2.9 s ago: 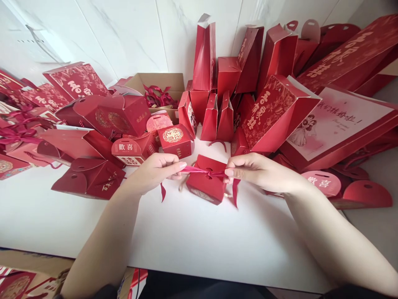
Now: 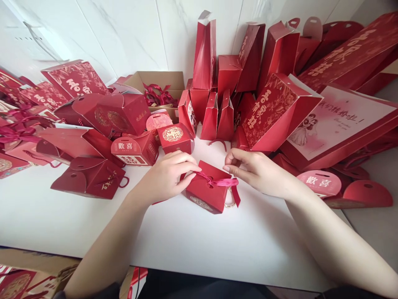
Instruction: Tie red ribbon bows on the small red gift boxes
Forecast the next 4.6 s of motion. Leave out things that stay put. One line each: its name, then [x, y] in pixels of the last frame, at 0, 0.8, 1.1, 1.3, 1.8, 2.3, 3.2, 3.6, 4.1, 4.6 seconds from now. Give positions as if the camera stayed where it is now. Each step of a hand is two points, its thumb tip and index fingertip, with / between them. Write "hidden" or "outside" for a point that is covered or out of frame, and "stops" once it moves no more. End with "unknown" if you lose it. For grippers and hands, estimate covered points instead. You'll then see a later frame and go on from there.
red satin ribbon: [211, 180] [208, 175] stops
left hand: [192, 174]/[201, 173] [192, 173]/[184, 184] [200, 175]/[190, 182] [199, 170]/[184, 181] [202, 171]/[183, 180] [203, 175]/[182, 180] [204, 176]/[195, 181] [207, 178]/[206, 183] [200, 174]/[192, 187] [196, 168]/[190, 179]
right hand: [226, 167]/[230, 171] [227, 174]/[227, 177] [221, 172]/[221, 172] [221, 170]/[217, 176] [223, 175]/[213, 177] [219, 170]/[220, 172] [218, 169]/[221, 172] [218, 170]/[220, 173] [221, 171]/[221, 173] [218, 170]/[231, 180]

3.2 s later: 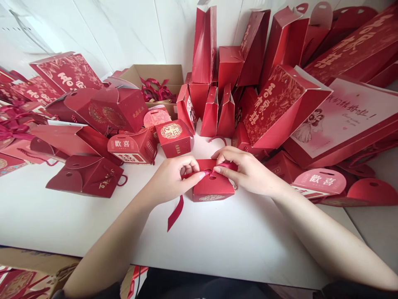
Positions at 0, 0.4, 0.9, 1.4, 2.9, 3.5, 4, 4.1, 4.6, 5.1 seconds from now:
small red gift box with gold emblem and cord handle: [212, 182] [212, 183] [210, 181] [209, 181] [209, 180] [205, 178] [201, 184] [201, 184] [202, 183] [197, 181]
red satin ribbon: [210, 172] [210, 173] [208, 172] [207, 173] [208, 170] [207, 167] [202, 174] [202, 175] [201, 176] [197, 173]
left hand: [204, 175]/[194, 180] [206, 177]/[206, 182] [199, 173]/[191, 186] [195, 166]/[189, 178] [199, 171]/[185, 180] [200, 169]/[194, 171] [195, 167]/[187, 175] [194, 169]/[183, 179] [191, 181]/[182, 190] [185, 177]/[169, 187]
right hand: [219, 168]/[222, 171] [218, 168]/[220, 171] [221, 170]/[221, 172] [218, 168]/[232, 179] [218, 168]/[229, 175] [213, 169]/[216, 171] [214, 166]/[217, 173] [213, 167]/[215, 174] [215, 167]/[215, 173] [217, 165]/[217, 171]

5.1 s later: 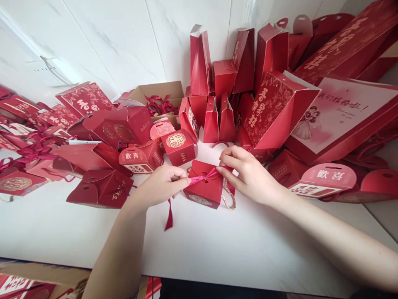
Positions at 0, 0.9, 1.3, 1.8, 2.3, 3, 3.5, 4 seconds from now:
red satin ribbon: [204, 177] [206, 175] [206, 175] [207, 176] [212, 171] [214, 161] [212, 165] [215, 166]
left hand: [192, 181]/[178, 192] [195, 178]/[188, 188] [196, 185]/[197, 187] [202, 177]/[202, 179] [207, 169]/[208, 173] [208, 155]/[209, 157] [208, 164]/[208, 167] [211, 164]/[209, 167]
right hand: [222, 168]/[223, 173] [221, 171]/[232, 178] [220, 171]/[232, 176] [221, 169]/[232, 176] [223, 176]/[221, 179] [226, 161]/[226, 166] [230, 169]/[230, 173] [234, 171]/[239, 173]

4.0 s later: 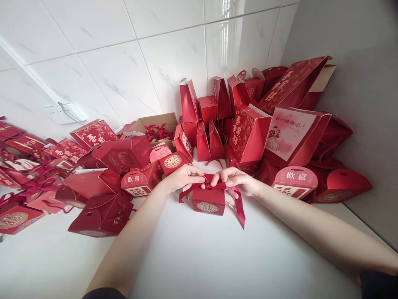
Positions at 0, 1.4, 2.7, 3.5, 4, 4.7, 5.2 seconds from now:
left hand: [206, 180]/[206, 183] [208, 181]/[212, 176] [191, 185]/[184, 192] [191, 190]/[190, 194] [200, 188]/[203, 190] [191, 185]/[185, 193] [196, 182]/[199, 188]
right hand: [226, 184]/[230, 185] [214, 177]/[205, 174] [213, 185]/[227, 191] [215, 182]/[223, 183] [213, 181]/[221, 183] stops

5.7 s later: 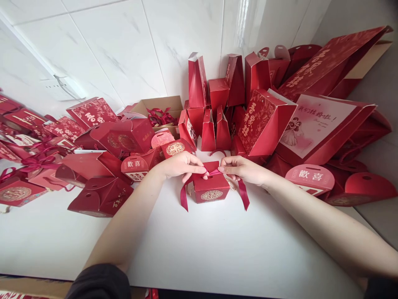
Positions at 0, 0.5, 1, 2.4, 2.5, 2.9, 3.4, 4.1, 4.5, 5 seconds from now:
left hand: [207, 172]/[206, 177] [206, 174]/[211, 172] [212, 178]/[214, 171] [211, 170]/[210, 175] [204, 172]/[204, 175] [196, 171]/[190, 180] [192, 182]/[191, 185] [207, 175]/[210, 176] [210, 175]/[213, 172] [215, 179]/[218, 173]
right hand: [218, 169]/[227, 174] [222, 174]/[218, 176] [217, 175]/[207, 172] [216, 171]/[223, 174] [221, 171]/[229, 172] [223, 165]/[230, 175] [221, 171]/[232, 176] [220, 169]/[230, 177] [223, 173]/[216, 176] [217, 174]/[206, 169]

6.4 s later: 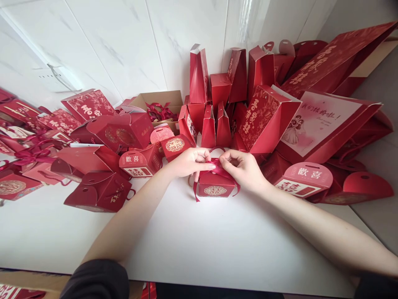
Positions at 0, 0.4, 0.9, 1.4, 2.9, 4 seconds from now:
red satin ribbon: [216, 164] [214, 164] [210, 168] [212, 169] [217, 171] [216, 175]
right hand: [220, 161]/[221, 167] [215, 170]/[212, 168] [220, 171]/[215, 172] [222, 170]/[215, 171] [221, 165]/[219, 168] [225, 172]/[223, 173]

